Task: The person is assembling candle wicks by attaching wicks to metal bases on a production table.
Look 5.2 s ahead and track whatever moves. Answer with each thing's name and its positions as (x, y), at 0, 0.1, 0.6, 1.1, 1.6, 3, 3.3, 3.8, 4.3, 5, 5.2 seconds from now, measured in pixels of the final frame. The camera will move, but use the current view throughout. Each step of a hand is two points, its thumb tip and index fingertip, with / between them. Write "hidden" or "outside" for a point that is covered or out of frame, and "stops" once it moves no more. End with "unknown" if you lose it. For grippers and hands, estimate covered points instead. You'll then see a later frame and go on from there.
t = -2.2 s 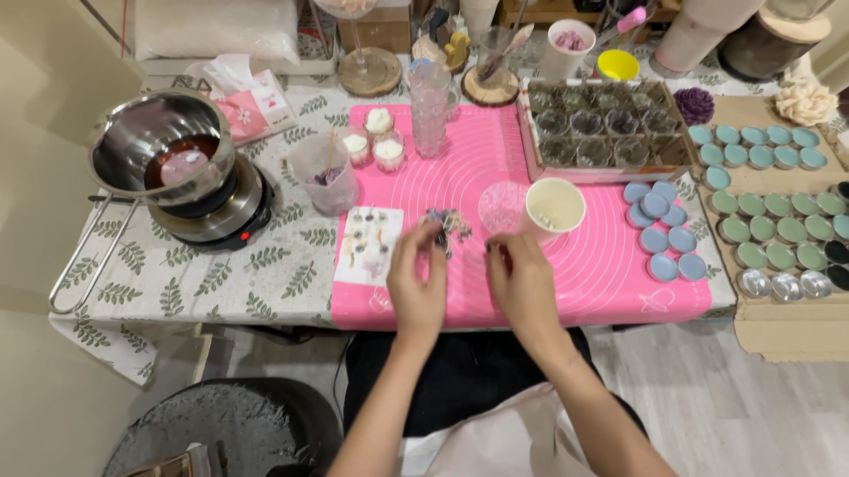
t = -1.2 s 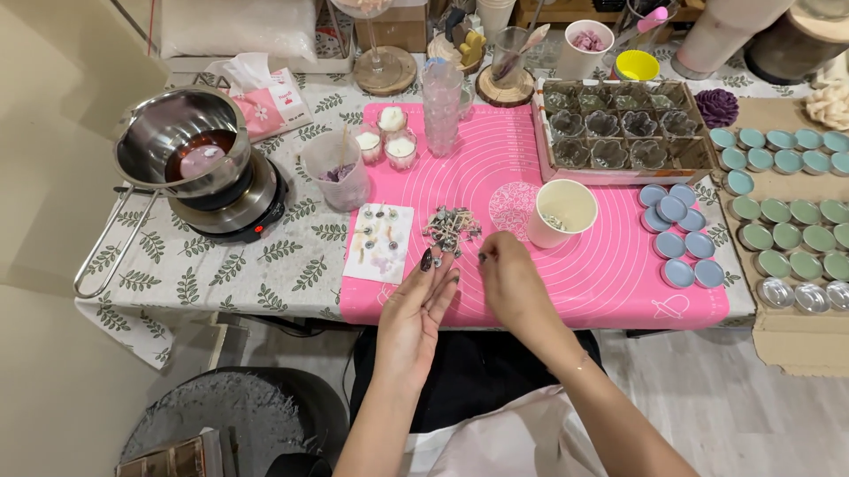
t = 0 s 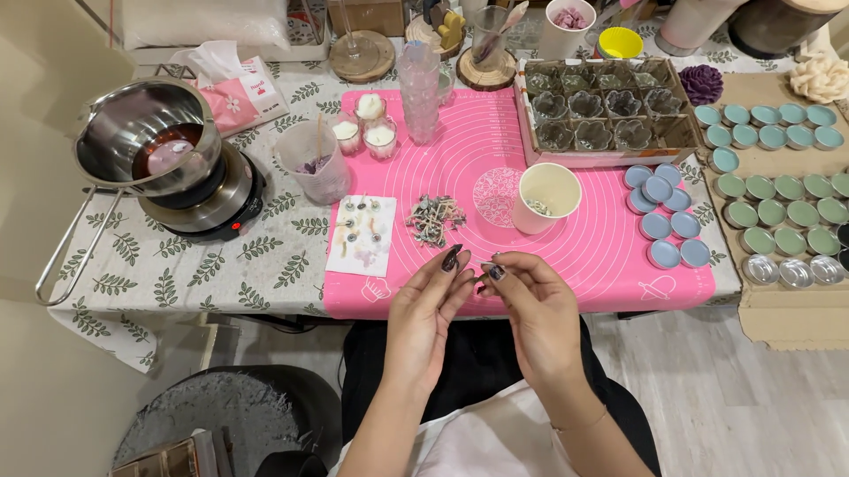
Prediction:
short white wick: (483, 274) (484, 276) (484, 275) (479, 275) (480, 272) (483, 268) (469, 259) (489, 257) (544, 189) hidden hidden
small round metal wick base: (458, 261) (459, 261) (456, 264) (464, 269) (470, 268) (493, 269) (482, 264) (489, 260) (542, 191) hidden hidden
left hand: (446, 265)/(459, 252) (445, 267)/(458, 254) (443, 270)/(464, 259) (448, 273)/(472, 263) (454, 273)/(475, 259) (484, 277)/(485, 256) (478, 272)/(479, 255) (483, 265)/(477, 246) (413, 232)/(386, 197) (434, 240)/(430, 204) (430, 242)/(413, 197)
right hand: (502, 274)/(496, 260) (505, 274)/(500, 260) (499, 290)/(499, 274) (494, 292)/(496, 274) (490, 287)/(493, 269) (514, 280)/(489, 269) (528, 278)/(493, 265) (500, 263)/(501, 245) (561, 189)/(562, 173) (448, 216)/(449, 202) (440, 220)/(439, 189)

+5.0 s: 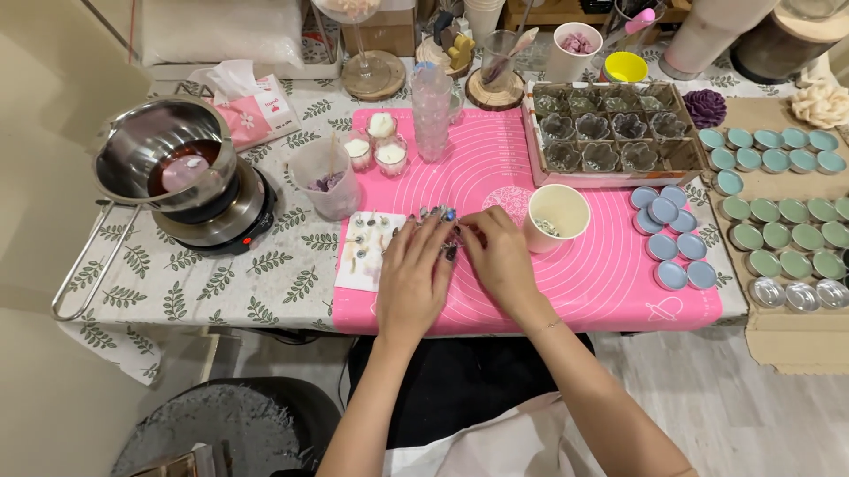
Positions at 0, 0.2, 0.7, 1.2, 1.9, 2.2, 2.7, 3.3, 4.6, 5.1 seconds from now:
small clump of wicks with metal bases: hidden (451, 225) (463, 207) (461, 207) hidden hidden hidden hidden hidden hidden
left hand: (448, 254)/(445, 219) (443, 257)/(427, 212) (444, 256)/(418, 211) (444, 255)/(413, 212) (451, 264)/(423, 214) (454, 267)/(424, 214) (436, 252)/(416, 215) (430, 251)/(414, 217) stops
right hand: (460, 230)/(462, 218) (453, 235)/(452, 204) (462, 224)/(470, 207) (459, 216)/(464, 203) (463, 246)/(465, 234) (493, 234)/(478, 226) (509, 225)/(510, 203) (489, 236)/(485, 230) (482, 235)/(479, 229) (515, 211)/(523, 200)

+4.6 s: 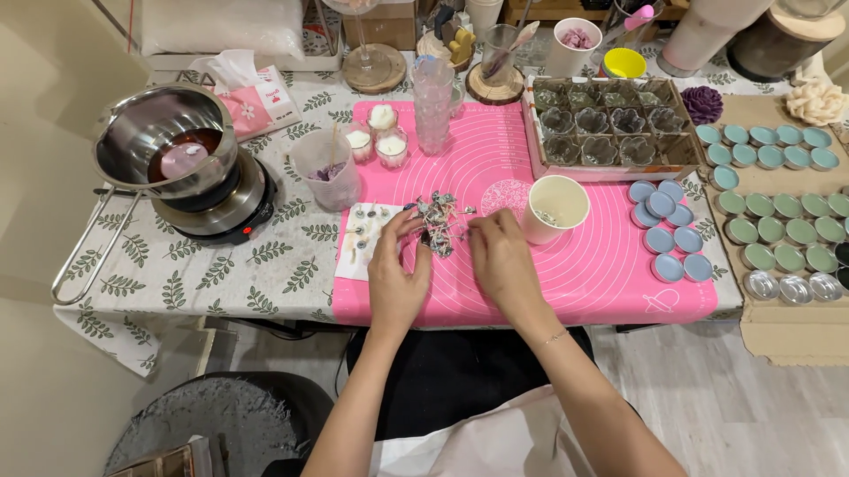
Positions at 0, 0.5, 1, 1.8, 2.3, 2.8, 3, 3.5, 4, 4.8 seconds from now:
short white wick: hidden hidden hidden hidden hidden hidden hidden hidden (449, 265) (468, 259)
left hand: (423, 245)/(410, 210) (423, 244)/(408, 210) (424, 244)/(411, 210) (450, 263)/(451, 233) (433, 264)/(447, 228) (456, 267)/(449, 228) (453, 261)/(448, 227) (425, 252)/(420, 217) (421, 254)/(401, 218) (436, 257)/(437, 235)
right hand: (479, 230)/(477, 224) (513, 205)/(521, 195) (462, 240)/(466, 230) (486, 245)/(487, 234) (481, 239)/(484, 227) (491, 240)/(490, 229) (495, 246)/(495, 229) (463, 268)/(450, 250) (455, 281)/(450, 265) (465, 265)/(465, 260)

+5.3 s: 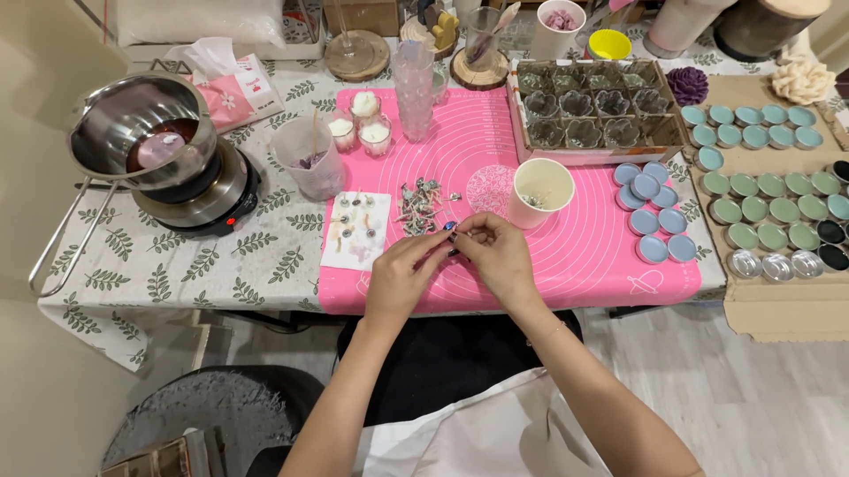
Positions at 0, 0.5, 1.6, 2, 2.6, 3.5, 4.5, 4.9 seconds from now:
short white wick: (454, 233) (458, 230) (457, 242) (468, 228) (411, 224) (437, 230) stops
small round metal wick base: (448, 232) (454, 228) (453, 239) (437, 224) (403, 224) (433, 228) stops
left hand: (446, 249)/(443, 230) (451, 240)/(452, 223) (451, 247)/(446, 232) (429, 240)/(430, 221) (393, 230)/(408, 220) (427, 240)/(431, 222) stops
right hand: (456, 237)/(457, 232) (468, 232)/(459, 228) (469, 246)/(457, 237) (477, 236)/(470, 221) (418, 238)/(422, 222) (446, 235)/(443, 236) (448, 245)/(442, 236) (442, 234)/(435, 229)

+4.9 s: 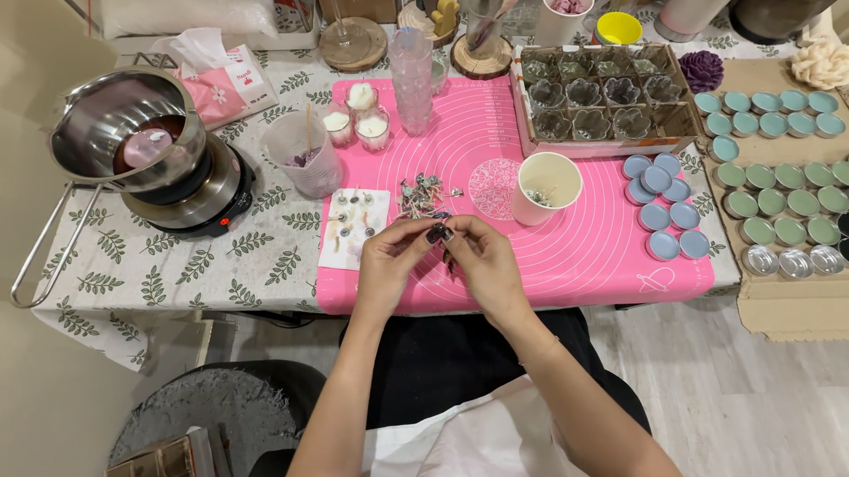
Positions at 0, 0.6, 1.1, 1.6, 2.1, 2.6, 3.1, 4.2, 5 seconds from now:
short white wick: (443, 229) (445, 234) (444, 235) (443, 230) (448, 234) (452, 234) (472, 232) (466, 235) (458, 234)
small round metal wick base: (439, 227) (442, 230) (442, 230) (439, 227) (444, 231) (445, 229) (464, 235) (458, 232) (450, 231)
left hand: (432, 238)/(436, 222) (436, 241)/(438, 225) (436, 239)/(442, 225) (433, 240)/(437, 220) (438, 242)/(444, 226) (436, 236)/(440, 220) (457, 248)/(462, 227) (449, 242)/(445, 232) (441, 239)/(438, 232)
right hand: (447, 235)/(440, 230) (447, 238)/(439, 239) (450, 245)/(446, 238) (446, 236)/(442, 228) (451, 236)/(441, 235) (458, 239)/(450, 235) (484, 236)/(473, 235) (469, 246)/(467, 246) (468, 243)/(467, 234)

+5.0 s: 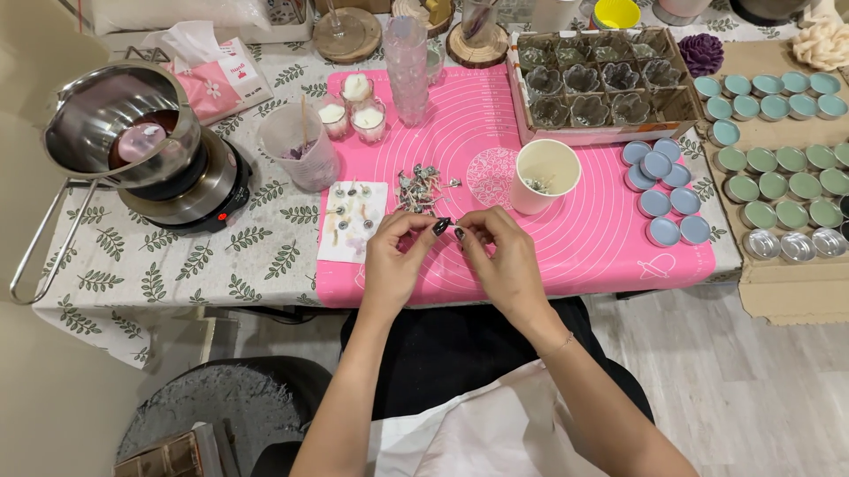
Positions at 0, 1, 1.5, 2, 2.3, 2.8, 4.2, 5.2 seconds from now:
short white wick: (454, 225) (460, 229) (499, 233) (495, 229) (493, 229) (485, 221) (460, 230) (472, 231)
small round metal wick base: hidden hidden hidden hidden hidden (424, 194) (450, 217) (455, 214)
left hand: (437, 231)/(434, 224) (443, 230)/(440, 224) (465, 242)/(460, 196) (462, 235)/(456, 197) (461, 235)/(452, 199) (427, 209)/(418, 187) (438, 220)/(442, 202) (445, 219)/(440, 203)
right hand: (464, 234)/(463, 225) (471, 233)/(469, 230) (508, 234)/(508, 233) (508, 234)/(507, 233) (507, 235)/(505, 232) (500, 234)/(496, 227) (472, 241)/(475, 232) (480, 235)/(478, 237)

